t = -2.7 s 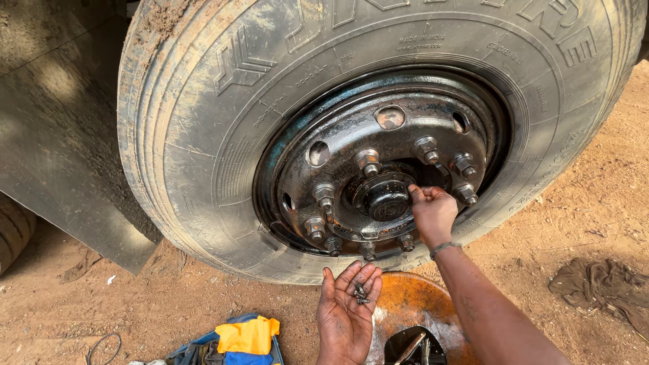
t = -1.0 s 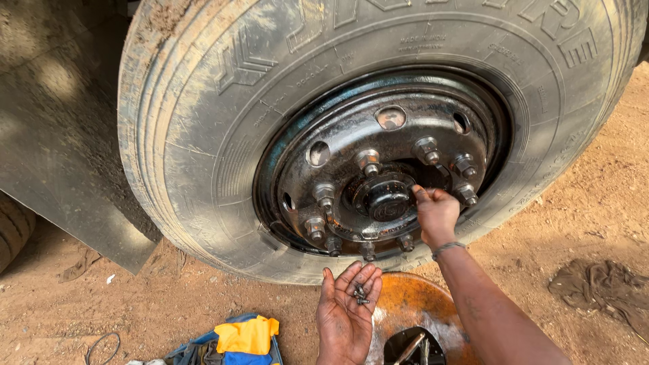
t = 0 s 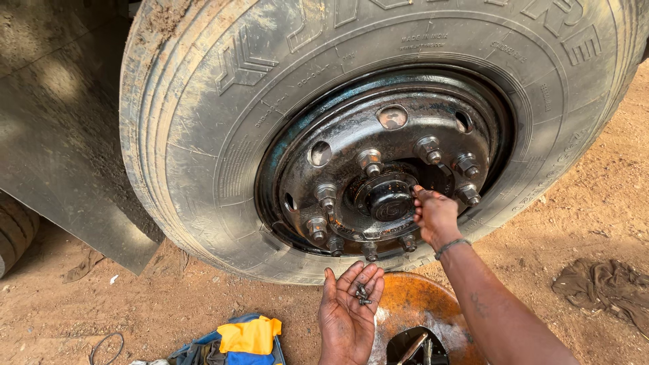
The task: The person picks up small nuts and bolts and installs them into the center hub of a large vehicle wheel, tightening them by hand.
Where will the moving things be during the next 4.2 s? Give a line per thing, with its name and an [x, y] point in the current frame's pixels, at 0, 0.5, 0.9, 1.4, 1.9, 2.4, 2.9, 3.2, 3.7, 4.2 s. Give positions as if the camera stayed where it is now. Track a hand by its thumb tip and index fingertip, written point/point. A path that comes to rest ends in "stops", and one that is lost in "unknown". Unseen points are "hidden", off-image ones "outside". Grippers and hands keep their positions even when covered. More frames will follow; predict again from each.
bunch of small dark bolts: [362, 294] [361, 294] [361, 293] [361, 294] [362, 292] [362, 292] [363, 299] [360, 297] [365, 292] [336, 308]
small dark metal bolt: hidden hidden hidden hidden hidden [383, 269] [400, 240] [398, 212] [393, 215] [390, 216]
left hand: [324, 275]/[361, 266] [324, 275]/[361, 266] [325, 275]/[361, 267] [324, 272]/[359, 266] [326, 270]/[360, 264] [341, 274]/[361, 268] [362, 285]/[364, 269] [354, 284]/[361, 271] [356, 279]/[365, 269] [329, 293]/[338, 286]
right hand: [417, 189]/[416, 194] [415, 190]/[417, 194] [415, 190]/[417, 197] [402, 216]/[400, 219] [372, 307]/[368, 296] [388, 284]/[387, 280] [408, 243]/[404, 241] [400, 216]/[401, 212] [389, 217]/[389, 215] [389, 218]/[388, 218]

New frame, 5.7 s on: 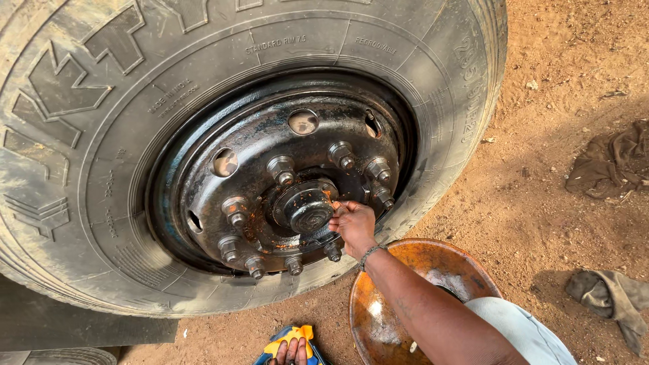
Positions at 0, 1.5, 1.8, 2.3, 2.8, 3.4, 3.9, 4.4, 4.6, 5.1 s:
left hand: [282, 350]/[286, 330] [285, 349]/[288, 329] [287, 347]/[289, 328] [288, 347]/[289, 328] [288, 347]/[290, 329] [290, 347]/[292, 329] stops

